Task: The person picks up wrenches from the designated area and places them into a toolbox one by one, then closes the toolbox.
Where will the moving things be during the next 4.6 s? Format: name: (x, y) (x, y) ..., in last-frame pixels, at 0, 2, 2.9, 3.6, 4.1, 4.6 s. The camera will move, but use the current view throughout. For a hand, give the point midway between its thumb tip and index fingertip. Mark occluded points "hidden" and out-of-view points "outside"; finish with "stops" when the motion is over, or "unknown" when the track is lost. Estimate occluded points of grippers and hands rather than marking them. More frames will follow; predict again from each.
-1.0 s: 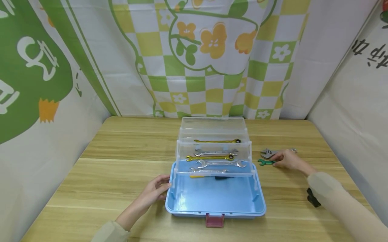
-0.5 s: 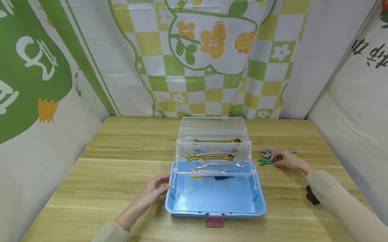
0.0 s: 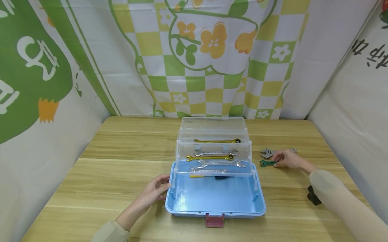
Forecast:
green ratchet wrench: (274, 163) (275, 137) (250, 128) (233, 126) (222, 127) (215, 129)
right hand: (266, 162) (267, 137) (243, 129) (226, 126) (216, 127) (209, 130)

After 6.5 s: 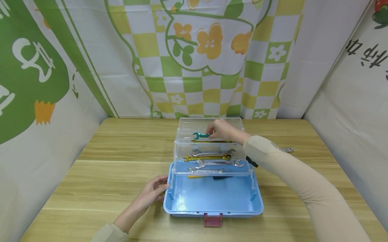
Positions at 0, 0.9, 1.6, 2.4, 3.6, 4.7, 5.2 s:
green ratchet wrench: (209, 136) (209, 137) (210, 138) (217, 137) stops
silver adjustable wrench: (287, 150) (287, 150) (287, 150) (287, 150) (287, 150) (272, 152) (272, 151)
right hand: (202, 137) (202, 138) (203, 135) (219, 130) (255, 136) (262, 149) (262, 150)

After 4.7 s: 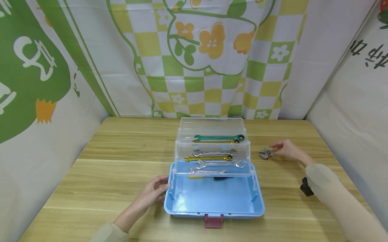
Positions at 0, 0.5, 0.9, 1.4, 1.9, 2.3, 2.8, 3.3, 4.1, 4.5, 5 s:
silver adjustable wrench: (274, 153) (274, 152) (274, 152) (273, 153) (275, 152) (276, 152) (275, 150) (275, 145) (272, 129) (264, 122) (246, 117)
right hand: (264, 150) (264, 151) (263, 152) (264, 153) (265, 152) (267, 153) (267, 150) (267, 145) (264, 130) (255, 123) (239, 118)

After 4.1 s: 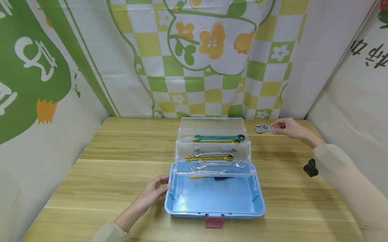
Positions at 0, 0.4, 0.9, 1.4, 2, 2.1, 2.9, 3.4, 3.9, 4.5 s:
silver adjustable wrench: (273, 129) (265, 122) (246, 116) (232, 117) (218, 120) (217, 120) (213, 124) (212, 125) stops
right hand: (264, 130) (255, 123) (239, 118) (226, 118) (211, 121) (210, 121) (204, 126) stops

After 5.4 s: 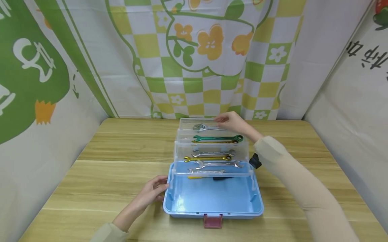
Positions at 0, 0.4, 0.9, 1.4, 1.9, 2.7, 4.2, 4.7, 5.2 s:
left hand: (165, 179) (164, 178) (159, 162) (159, 147) (162, 142) (171, 145) (168, 139) (165, 140) (160, 141)
right hand: (210, 122) (225, 123) (240, 123) (247, 130) (244, 140) (239, 145) (243, 138) (246, 140) (253, 144)

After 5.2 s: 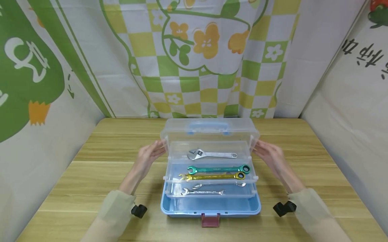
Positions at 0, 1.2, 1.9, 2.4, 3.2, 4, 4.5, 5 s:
blue toolbox with clear lid and trays: (210, 173) (211, 181) (211, 183) stops
left hand: (157, 141) (158, 161) (158, 175) (159, 183) stops
right hand: (250, 142) (253, 163) (253, 177) (253, 187) (253, 189) (234, 195) (219, 205) (210, 210)

